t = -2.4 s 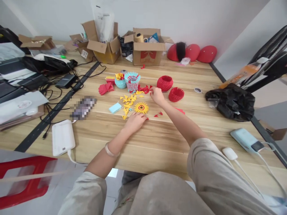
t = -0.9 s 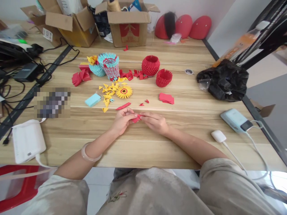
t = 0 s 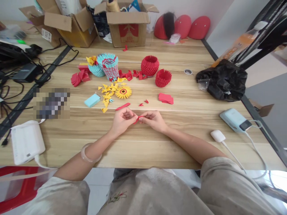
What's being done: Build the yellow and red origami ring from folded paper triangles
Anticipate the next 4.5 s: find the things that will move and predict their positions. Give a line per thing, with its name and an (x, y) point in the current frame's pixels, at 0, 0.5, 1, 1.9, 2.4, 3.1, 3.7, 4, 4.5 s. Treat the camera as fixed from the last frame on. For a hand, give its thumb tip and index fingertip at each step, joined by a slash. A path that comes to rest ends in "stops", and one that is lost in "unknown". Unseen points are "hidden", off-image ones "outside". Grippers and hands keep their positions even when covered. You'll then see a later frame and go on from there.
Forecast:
small folded red paper piece: (137, 119) (141, 124) (140, 117) (140, 116) (139, 115) (139, 114) (139, 120) (139, 116) (139, 120)
left hand: (139, 117)/(131, 117) (139, 124)/(139, 125) (139, 116)/(140, 113) (141, 118)/(140, 115) (140, 118)/(140, 116) (140, 118)/(132, 115) (140, 116)/(139, 116) (139, 115)/(136, 114) (139, 117)/(138, 115)
right hand: (139, 119)/(139, 119) (140, 119)/(141, 117) (142, 119)/(137, 119) (141, 115)/(142, 116) (141, 115)/(143, 116) (140, 118)/(140, 115) (141, 120)/(141, 119) (142, 114)/(140, 112) (142, 116)/(140, 117)

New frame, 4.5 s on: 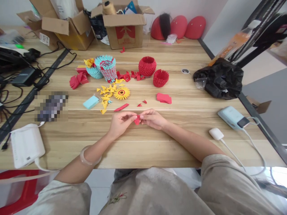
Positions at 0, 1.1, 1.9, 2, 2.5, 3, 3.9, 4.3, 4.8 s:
small folded red paper piece: (137, 120) (137, 123) (136, 115) (135, 115) (138, 115) (136, 113) (138, 114) (137, 115) (136, 114)
left hand: (137, 117)/(137, 116) (139, 119)/(138, 118) (138, 117)/(138, 111) (137, 117)/(137, 110) (141, 119)/(140, 112) (138, 117)/(136, 110) stops

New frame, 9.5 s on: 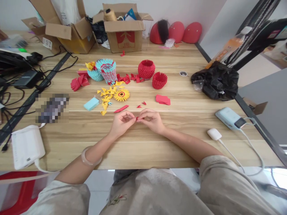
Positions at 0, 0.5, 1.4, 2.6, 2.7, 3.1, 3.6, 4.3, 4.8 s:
small folded red paper piece: (137, 119) (137, 116) (98, 95) (131, 112) stops
left hand: (138, 119)/(134, 119) (136, 117)/(133, 116) (100, 96)/(100, 95) (132, 116)/(130, 112) (132, 116)/(130, 112) (130, 115)/(131, 115) (130, 115)/(132, 114) (133, 116)/(131, 113) (132, 115)/(130, 114)
right hand: (137, 121)/(138, 121) (138, 118)/(139, 117) (129, 113)/(122, 112) (135, 114)/(132, 114) stops

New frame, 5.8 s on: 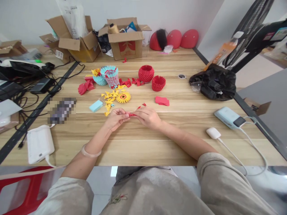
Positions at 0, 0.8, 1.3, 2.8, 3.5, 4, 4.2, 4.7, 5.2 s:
left hand: (129, 115)/(124, 114) (133, 118)/(127, 117) (134, 117)/(128, 116) (133, 117)/(133, 114) (134, 117)/(136, 114) (134, 118)/(137, 115) (134, 117)/(136, 113) (134, 119)/(134, 119) (135, 118)/(136, 118)
right hand: (135, 117)/(132, 115) (133, 118)/(131, 117) (135, 117)/(133, 117) (137, 116)/(134, 113) (136, 117)/(135, 115) (136, 117)/(135, 115) (137, 115)/(135, 113) (138, 118)/(137, 118) (137, 119)/(137, 118)

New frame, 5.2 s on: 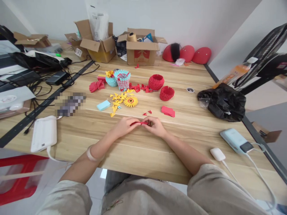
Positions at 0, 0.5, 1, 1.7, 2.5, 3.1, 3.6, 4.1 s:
yellow and red origami ring: (130, 102) (130, 102) (130, 102) (133, 109) (133, 124) (134, 125) stops
small red paper triangle: (150, 112) (150, 112) (151, 112) (150, 111) (144, 120) (143, 121) (142, 123) (142, 120)
left hand: (140, 124)/(141, 124) (136, 119)/(137, 121) (135, 110)/(133, 109) (138, 109)/(135, 102) (139, 123)/(138, 116) (139, 124)/(139, 118) (138, 127)/(140, 121) (140, 127)/(140, 119)
right hand: (142, 125)/(142, 124) (155, 113)/(151, 112) (151, 111)/(148, 111) (152, 111)/(152, 111) (145, 121)/(145, 118) (145, 122)/(145, 120) (143, 124)/(143, 122) (141, 125)/(146, 123)

